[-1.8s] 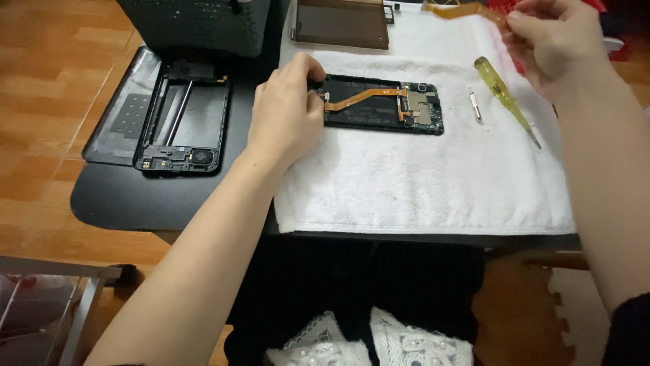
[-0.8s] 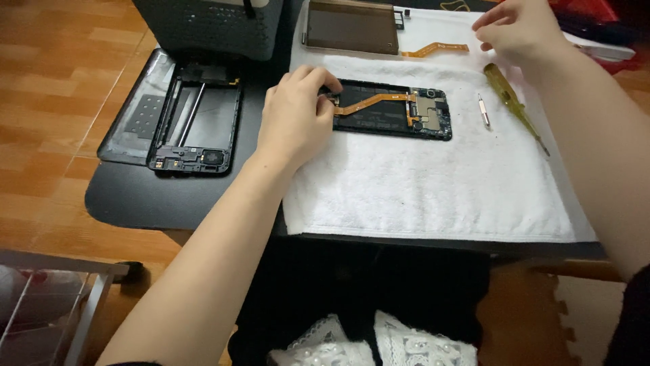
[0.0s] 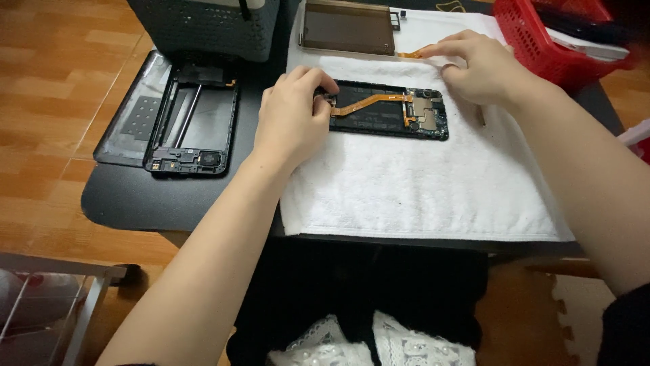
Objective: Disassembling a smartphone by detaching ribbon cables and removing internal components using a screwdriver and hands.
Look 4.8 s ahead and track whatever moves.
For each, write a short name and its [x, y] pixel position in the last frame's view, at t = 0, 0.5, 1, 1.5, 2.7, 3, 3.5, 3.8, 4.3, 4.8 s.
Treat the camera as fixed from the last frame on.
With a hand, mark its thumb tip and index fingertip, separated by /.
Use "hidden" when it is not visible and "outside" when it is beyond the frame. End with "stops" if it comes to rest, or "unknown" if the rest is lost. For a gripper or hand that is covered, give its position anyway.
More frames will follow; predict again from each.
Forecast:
orange ribbon cable: [422, 51] [425, 52] [425, 52] [425, 52] [432, 28] [428, 23] [427, 20] [427, 19] [420, 21] [431, 18]
left hand: [316, 100]/[334, 97] [312, 100]/[332, 100] [313, 101]/[329, 106] stops
right hand: [450, 66]/[418, 56] [426, 69]/[413, 65] [411, 103]/[407, 101] [412, 101]/[409, 103] [439, 29]/[435, 41] [437, 17]/[439, 26] [433, 16]/[431, 29] [436, 24]/[430, 23] [431, 27]/[423, 28] [440, 35]/[429, 23]

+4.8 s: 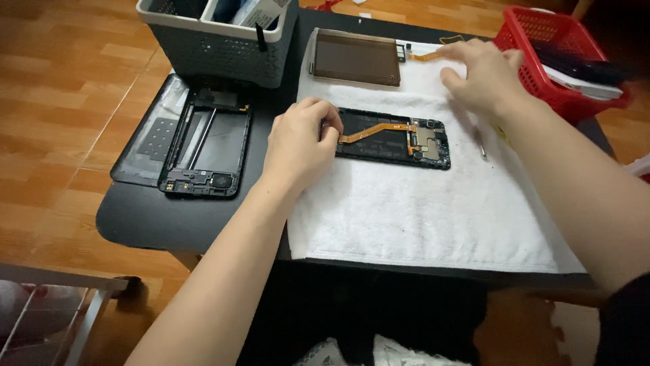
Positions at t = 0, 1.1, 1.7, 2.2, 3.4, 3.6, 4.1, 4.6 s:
left hand: [325, 129]/[336, 136] [346, 129]/[339, 135] [346, 128]/[340, 134] [344, 125]/[337, 134] [329, 101]/[335, 131] [332, 112]/[339, 134] [334, 121]/[334, 131] [332, 115]/[337, 129]
right hand: [443, 70]/[432, 57] [415, 130]/[416, 131] [413, 131]/[418, 133] [407, 134]/[419, 133] [412, 133]/[415, 129] [412, 133]/[416, 133] [410, 135]/[413, 129] [411, 136]/[417, 133]

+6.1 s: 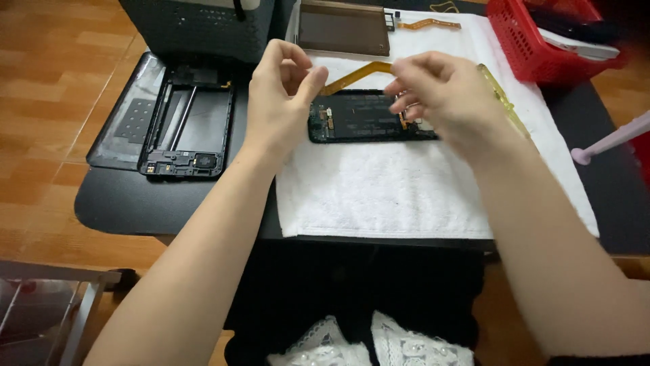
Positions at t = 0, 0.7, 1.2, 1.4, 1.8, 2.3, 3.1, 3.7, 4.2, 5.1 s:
orange ribbon cable: [366, 69] [454, 33] [440, 41] [432, 42] [408, 39] [406, 36] [433, 31] [433, 31] [433, 31] hidden
small orange flex connector: [401, 117] [401, 117] [401, 117] [401, 117] [401, 117] [401, 117] [401, 117] [401, 117] [402, 114] [404, 44]
left hand: [323, 67]/[308, 70] [312, 59]/[315, 59] [316, 70]/[319, 67] [317, 71]/[321, 68] [317, 81]/[324, 75] [318, 83]/[327, 83] [297, 63]/[314, 70] [308, 67]/[322, 79] [312, 75]/[324, 78] [313, 81]/[323, 82]
right hand: [394, 67]/[394, 72] [480, 31]/[476, 39] [444, 48]/[439, 40] [429, 45]/[425, 52] [416, 36]/[415, 47] [412, 35]/[416, 54] [437, 82]/[435, 83] [418, 122]/[415, 124] [418, 120]/[418, 126] [425, 49]/[428, 60]

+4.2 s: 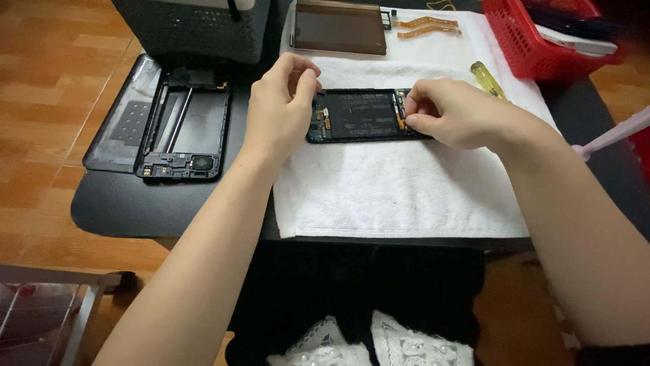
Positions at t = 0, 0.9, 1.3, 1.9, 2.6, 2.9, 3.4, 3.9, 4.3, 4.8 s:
orange ribbon cable: [429, 28] hidden hidden hidden hidden hidden hidden [399, 36] [396, 36] [425, 30]
small orange flex connector: [398, 113] [399, 43] [397, 40] [391, 39] [391, 41] [389, 46] stops
right hand: [415, 118]/[415, 125] [421, 48]/[424, 58] [405, 45]/[409, 46] [400, 42]/[406, 47] [396, 47]/[394, 42] [392, 46]/[390, 41] [400, 37]/[399, 36] [416, 44]/[405, 33] [411, 42]/[405, 35] [422, 28]/[415, 26]

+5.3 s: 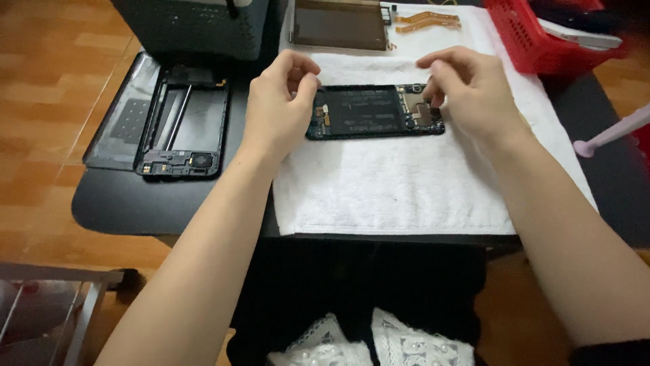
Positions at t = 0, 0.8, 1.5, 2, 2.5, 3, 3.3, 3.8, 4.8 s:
opened black smartphone body: [375, 111] [377, 111] [384, 111] [388, 107] [388, 107] [381, 113] stops
small silver screwdriver bit: hidden hidden hidden hidden [471, 101] [361, 98] [370, 66] [354, 82] [355, 83]
left hand: [310, 76]/[319, 77] [361, 139]/[345, 49] [360, 143]/[363, 53] [313, 89]/[325, 56] [313, 92]/[327, 65] [313, 95]/[330, 80] [316, 97]/[332, 81] [329, 99]/[332, 82] [329, 101]/[332, 82]
right hand: [437, 66]/[418, 68] [443, 92]/[435, 90] [440, 73]/[436, 78] [453, 76]/[441, 76] [479, 111]/[469, 92] [371, 99]/[365, 109] [358, 65]/[352, 75] [345, 61]/[344, 97] [344, 63]/[345, 98]

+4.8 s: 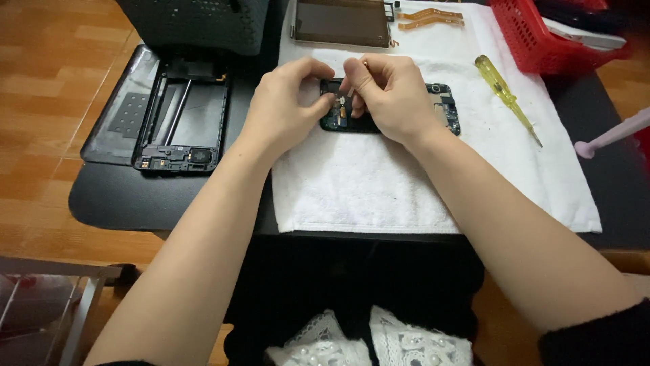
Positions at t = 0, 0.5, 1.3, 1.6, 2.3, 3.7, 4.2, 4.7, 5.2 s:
small silver screwdriver bit: [356, 79] [349, 85] [346, 87] [348, 87] [354, 79] [349, 76] [353, 83] [349, 93] [345, 95]
left hand: [330, 97]/[333, 79] [329, 98]/[332, 80] [330, 99]/[332, 80] [329, 98]/[333, 79] [330, 101]/[334, 79] [332, 97]/[333, 85] [330, 99]/[334, 81] [336, 106]/[343, 92] [343, 116]/[345, 111]
right hand: [345, 59]/[346, 95] [342, 68]/[374, 95] [349, 73]/[374, 92] [336, 73]/[371, 99] [341, 76]/[367, 99] [333, 86]/[355, 100] [346, 97]/[350, 100] [342, 74]/[344, 75] [344, 84]/[341, 82]

